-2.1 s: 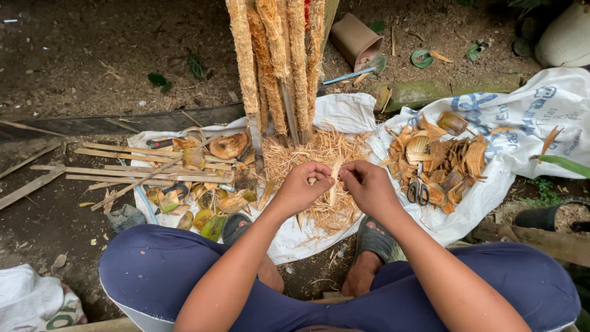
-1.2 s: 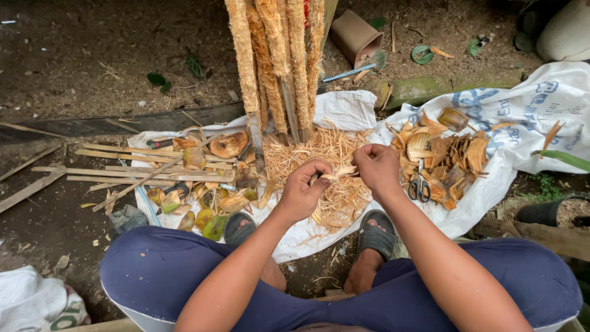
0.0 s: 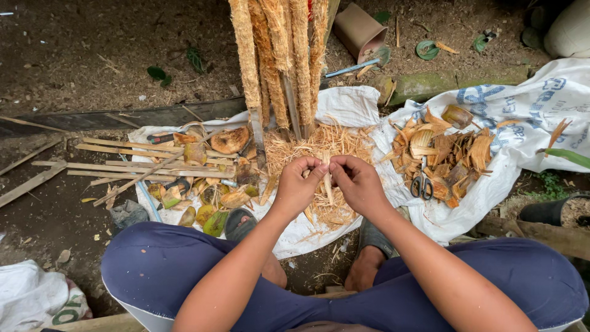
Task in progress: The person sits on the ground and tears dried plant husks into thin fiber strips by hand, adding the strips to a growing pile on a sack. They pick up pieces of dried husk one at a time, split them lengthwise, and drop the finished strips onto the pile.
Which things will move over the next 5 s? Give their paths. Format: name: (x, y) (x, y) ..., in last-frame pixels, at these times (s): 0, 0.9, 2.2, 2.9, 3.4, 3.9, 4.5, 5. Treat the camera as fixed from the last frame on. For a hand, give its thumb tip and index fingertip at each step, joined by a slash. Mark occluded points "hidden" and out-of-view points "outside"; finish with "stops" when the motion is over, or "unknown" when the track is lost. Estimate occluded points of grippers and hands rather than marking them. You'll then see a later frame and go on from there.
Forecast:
thin pale husk strip: (327, 180) (325, 181) (326, 181) (331, 180) (327, 181) (346, 202) (328, 179) (333, 163)
left hand: (325, 168)/(324, 170) (323, 166)/(320, 169) (324, 169)/(321, 168) (335, 176)/(336, 174) (325, 167)/(324, 168) (346, 191)/(343, 190) (327, 169)/(325, 170) (331, 172)/(329, 172)
right hand: (331, 168)/(328, 164) (333, 171)/(329, 164) (347, 155)/(344, 152) (347, 158)/(347, 159) (334, 169)/(333, 170) (372, 140)/(369, 144) (332, 173)/(332, 173) (337, 168)/(338, 168)

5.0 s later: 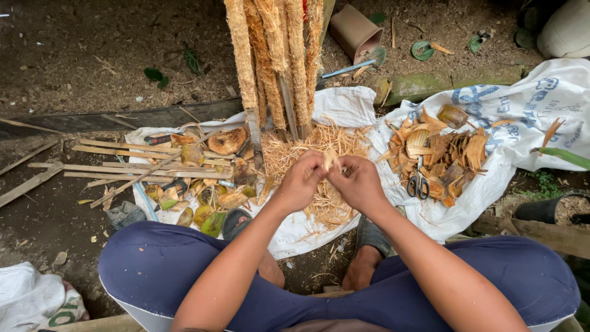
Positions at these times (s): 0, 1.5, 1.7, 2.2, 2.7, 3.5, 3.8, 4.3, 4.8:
thin pale husk strip: (330, 162) (328, 173) (328, 171) (321, 184) (324, 178) (328, 185) (313, 181) (319, 172) (324, 177)
left hand: (328, 172)/(326, 172) (323, 170)/(317, 171) (321, 167)/(315, 167) (321, 174)/(318, 176) (325, 171)/(322, 170) (333, 178)/(328, 179) (301, 162)/(299, 165) (315, 165)/(316, 167) (323, 170)/(322, 176)
right hand: (334, 168)/(335, 167) (327, 178)/(330, 171) (324, 176)/(327, 170) (356, 151)/(355, 152) (334, 160)/(332, 156) (347, 159)/(346, 162) (365, 141)/(358, 147) (322, 172)/(325, 168) (329, 171)/(330, 173)

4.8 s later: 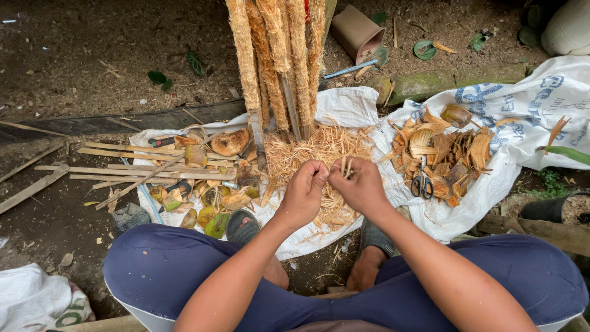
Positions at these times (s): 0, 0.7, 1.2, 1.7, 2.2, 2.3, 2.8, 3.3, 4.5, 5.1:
thin pale husk strip: (327, 177) (320, 188) (322, 182) (333, 182) (315, 182) (325, 178) (326, 175) (329, 191) hidden hidden
pale dried husk wedge: hidden (301, 214) hidden hidden hidden hidden hidden hidden (295, 196) (310, 200)
left hand: (326, 170)/(325, 176) (312, 164)/(312, 166) (323, 168)/(321, 169) (334, 180)/(328, 185) (316, 183)/(320, 178) (318, 171)/(316, 165) (322, 165)/(319, 163) (326, 173)/(323, 167) (282, 146)/(284, 149) (308, 157)/(310, 155)
right hand: (332, 171)/(333, 174) (333, 173)/(331, 158) (329, 175)/(326, 176) (350, 153)/(345, 155) (347, 149)/(346, 149) (338, 158)/(339, 155) (329, 171)/(328, 165) (334, 175)/(334, 171) (341, 157)/(339, 151) (322, 178)/(320, 178)

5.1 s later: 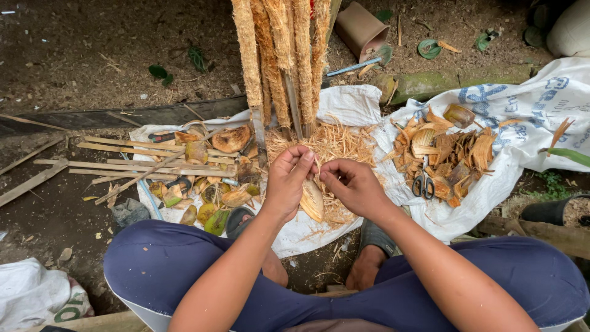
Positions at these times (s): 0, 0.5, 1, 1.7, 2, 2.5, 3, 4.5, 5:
pale dried husk wedge: (312, 199) (304, 204) (301, 207) (298, 212) (308, 182) (311, 165) (324, 187) hidden (318, 195)
left hand: (310, 155)/(312, 154) (323, 167)/(320, 168) (321, 172)/(321, 173) (318, 166)/(318, 164) (289, 137)/(305, 133) (290, 149)/(316, 141) (321, 159)/(320, 164) (329, 171)/(331, 176) (307, 159)/(324, 163)
right hand: (324, 177)/(321, 176) (328, 173)/(329, 170) (330, 175)/(332, 171) (358, 155)/(366, 147) (322, 186)/(317, 185) (325, 181)/(328, 168) (330, 183)/(334, 182) (356, 147)/(357, 153) (336, 167)/(338, 171)

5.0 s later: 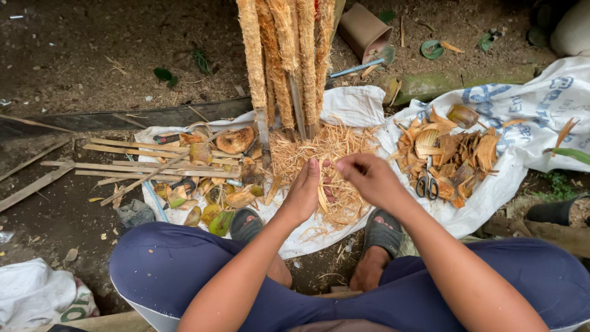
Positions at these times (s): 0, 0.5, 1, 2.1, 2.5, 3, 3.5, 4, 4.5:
pale dried husk wedge: (322, 196) (321, 199) (320, 203) (321, 194) (318, 172) (321, 179) (321, 175) (320, 181) (310, 181)
left hand: (311, 160)/(328, 164) (322, 165)/(322, 168) (313, 165)/(319, 172) (314, 153)/(321, 153) (298, 154)/(315, 139) (319, 166)/(325, 153) (312, 155)/(321, 148) (315, 161)/(323, 157) (300, 151)/(314, 156)
right hand: (340, 167)/(342, 171) (327, 190)/(331, 191) (359, 150)/(357, 147) (343, 167)/(348, 167) (330, 185)/(325, 177) (324, 205)/(326, 204) (321, 198)/(320, 201) (318, 210)/(322, 205) (313, 199)/(313, 193)

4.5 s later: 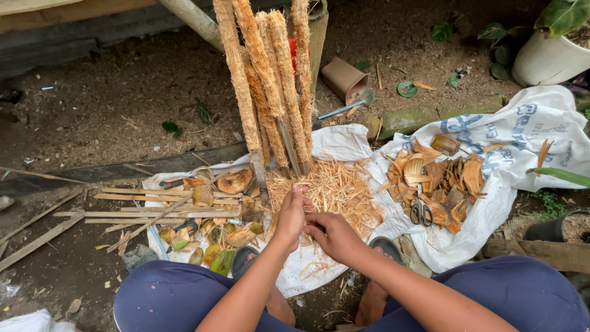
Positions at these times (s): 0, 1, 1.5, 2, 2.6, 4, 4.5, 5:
pale dried husk wedge: (305, 214) (328, 230) (323, 244) (324, 199) (319, 203) (325, 197) (332, 210) (321, 197)
left hand: (294, 186)/(308, 190) (319, 200)/(333, 207) (323, 202)/(328, 215) (324, 198)/(323, 200) (322, 197)/(320, 198) (326, 205)/(320, 200) (336, 220)/(331, 223) (324, 201)/(321, 202)
right hand: (309, 231)/(308, 226) (328, 203)/(333, 202) (351, 177)/(349, 180) (333, 204)/(331, 199) (338, 190)/(336, 190) (332, 205)/(333, 201) (356, 182)/(359, 183) (329, 207)/(329, 207)

